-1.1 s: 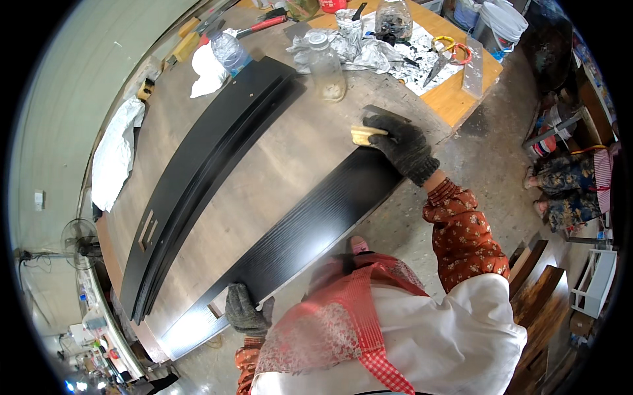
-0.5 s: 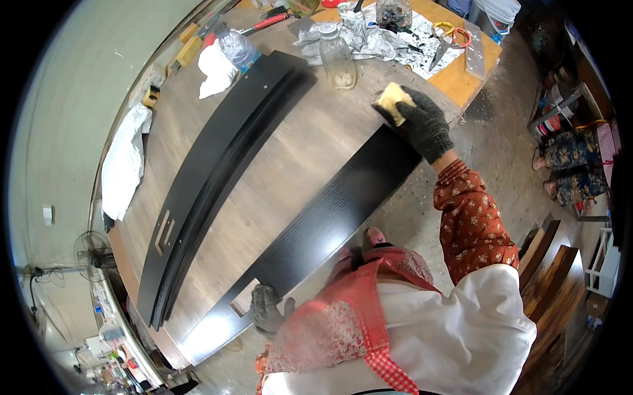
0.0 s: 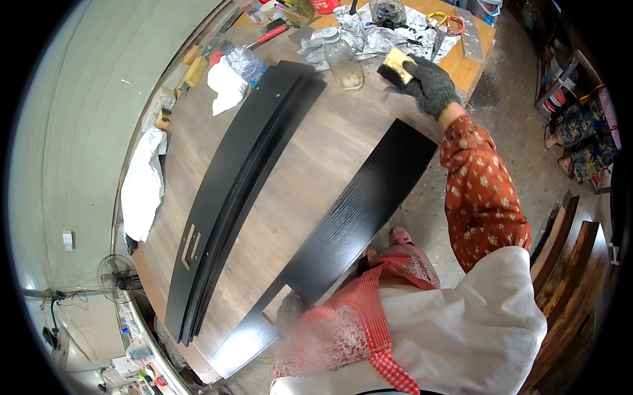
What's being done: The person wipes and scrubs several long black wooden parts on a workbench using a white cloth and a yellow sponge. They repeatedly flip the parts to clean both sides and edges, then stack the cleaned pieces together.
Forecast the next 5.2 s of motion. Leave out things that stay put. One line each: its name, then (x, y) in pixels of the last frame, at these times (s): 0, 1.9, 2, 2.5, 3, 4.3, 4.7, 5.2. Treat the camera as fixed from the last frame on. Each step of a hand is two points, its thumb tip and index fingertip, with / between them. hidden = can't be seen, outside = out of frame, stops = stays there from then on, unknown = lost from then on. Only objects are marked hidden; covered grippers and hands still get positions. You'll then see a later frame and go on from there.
long black wooden board with rectangular cutout: (324, 252) (302, 237) (304, 237) (310, 243) (319, 243) (274, 297) (271, 310) (249, 325)
small yellow brush with black bristles: (396, 67) (390, 119) (420, 136) (403, 129) (366, 134) (294, 235) (245, 307) (211, 355)
left hand: (312, 305)/(298, 295) (303, 280)/(272, 252) (304, 281)/(273, 253) (308, 285)/(278, 256) (322, 285)/(290, 256) (275, 328)/(253, 330) (285, 320)/(266, 323) (286, 320)/(265, 322)
right hand: (407, 78)/(407, 63) (397, 125)/(390, 106) (424, 139)/(420, 121) (414, 133)/(408, 117) (370, 146)/(363, 130) (301, 226)/(285, 231) (248, 303)/(240, 303) (212, 355)/(205, 352)

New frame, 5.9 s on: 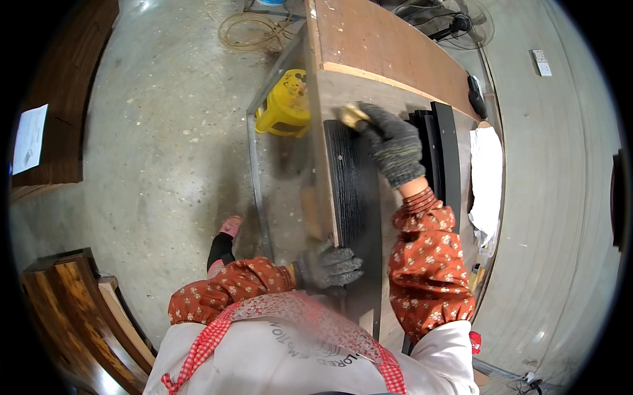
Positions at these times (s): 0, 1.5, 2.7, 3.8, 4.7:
long black wooden board with rectangular cutout: (358, 222) (364, 276) (364, 276) (353, 312) (348, 293)
small yellow brush with black bristles: (352, 117) (345, 299) (347, 259) (362, 392) (360, 386)
left hand: (338, 290)/(359, 273) (277, 287)/(282, 273) (283, 186)/(300, 169) (354, 300)/(377, 298) (349, 278)/(376, 276)
right hand: (359, 126)/(361, 105) (353, 314)/(348, 302) (330, 276)/(348, 263) (357, 393)/(364, 394) (351, 389)/(363, 389)

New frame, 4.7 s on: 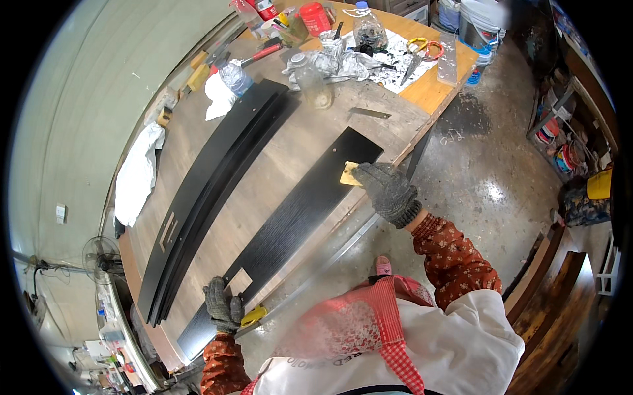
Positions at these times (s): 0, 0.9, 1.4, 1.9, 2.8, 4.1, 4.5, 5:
long black wooden board with rectangular cutout: (272, 242) (284, 248) (286, 250) (288, 249) (285, 251) (298, 215) (282, 246) (286, 243)
small yellow brush with black bristles: (350, 174) (382, 148) (377, 145) (404, 85) hidden (398, 69) stops
stained white cloth: (328, 61) (328, 61) (328, 61) (328, 61) (318, 48) (279, 246) (385, 151) (336, 189)
left hand: (236, 299)/(219, 281) (241, 299)/(221, 281) (243, 299)/(221, 281) (239, 295)/(220, 280) (226, 288)/(217, 285) (233, 276)/(221, 274) stops
right hand: (364, 180)/(352, 165) (392, 152)/(386, 138) (391, 149)/(385, 135) (412, 86)/(413, 76) (339, 38)/(335, 30) (267, 275)/(249, 269) (364, 140)/(356, 123) (325, 206)/(304, 196)

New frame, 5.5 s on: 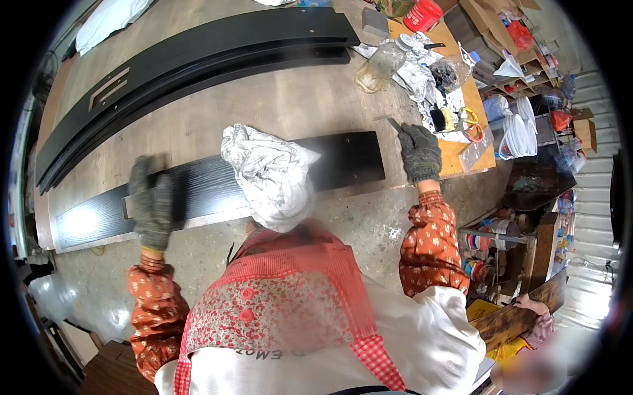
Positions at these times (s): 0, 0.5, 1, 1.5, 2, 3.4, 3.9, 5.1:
stained white cloth: (269, 176) (273, 177) (257, 177) (265, 177) (261, 177) (99, 221) (98, 216) (100, 215)
thin metal scraper blade: (396, 125) (406, 175) (372, 152) (342, 155) (324, 154) (329, 165) (371, 154) hidden
left hand: (165, 180)/(149, 159) (288, 178)/(281, 141) (265, 176)/(262, 150) (271, 177)/(270, 152) (262, 177)/(259, 151) (91, 216)/(83, 202) (92, 210)/(83, 197) (94, 210)/(86, 197)
right hand: (403, 135)/(408, 127) (405, 188)/(410, 173) (378, 170)/(379, 158) (340, 171)/(344, 164) (334, 174)/(335, 169) (340, 179)/(348, 171) (379, 173)/(379, 156) (230, 189)/(237, 173)

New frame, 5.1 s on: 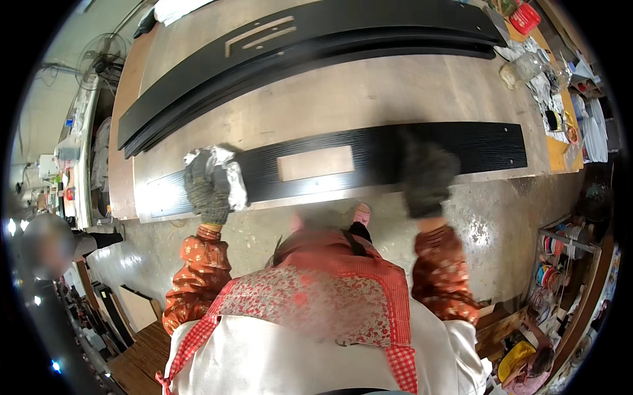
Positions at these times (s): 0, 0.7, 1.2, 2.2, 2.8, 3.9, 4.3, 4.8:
stained white cloth: (222, 176) (150, 220) (148, 232) (156, 199) (213, 180) (475, 148) (498, 148) (429, 127)
thin metal scraper blade: hidden hidden hidden (243, 205) (412, 284) (517, 202) (533, 120) (539, 123)
left hand: (220, 168)/(208, 153) (147, 222)/(140, 211) (148, 235)/(140, 226) (161, 204)/(152, 186) (225, 180)/(213, 164) (483, 188)/(488, 175) (505, 183)/(512, 169) (448, 135)/(437, 117)
right hand: (406, 157)/(411, 143) (244, 174)/(245, 162) (171, 198)/(170, 196) (217, 228)/(213, 218) (394, 302)/(401, 295) (522, 212)/(526, 207) (531, 122)/(545, 108) (506, 84)/(504, 63)

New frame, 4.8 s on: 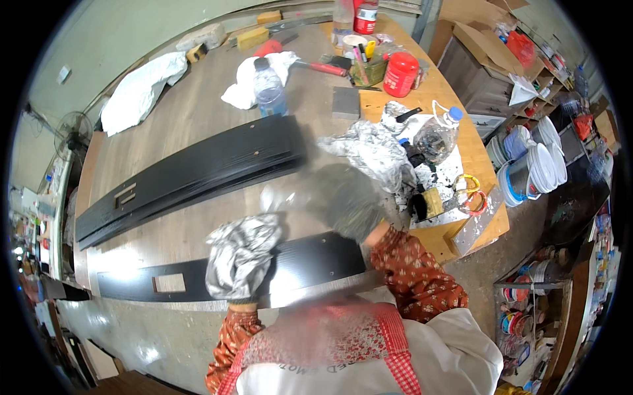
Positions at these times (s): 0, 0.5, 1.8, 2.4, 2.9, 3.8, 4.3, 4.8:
long black wooden board with rectangular cutout: (203, 279) (203, 279) (258, 269) (202, 278) (195, 280) (172, 295) (195, 277) (172, 276)
stained white cloth: (242, 255) (252, 248) (323, 240) (332, 243) (315, 252) (274, 258) (167, 289) (140, 273)
clear jar with white lid: (302, 196) (292, 216) (333, 169) stops
left hand: (269, 257)/(253, 244) (251, 253)/(234, 231) (260, 280)/(242, 248) (262, 275)/(247, 247) (263, 275)/(247, 248) (297, 275)/(286, 253) (164, 295)/(151, 290) (145, 280)/(134, 271)
right hand: (313, 198)/(310, 172) (305, 215)/(292, 201) (318, 290)/(303, 260) (309, 263)/(310, 240) (303, 265)/(302, 247) (282, 275)/(275, 240) (301, 253)/(293, 230) (260, 265)/(245, 239)

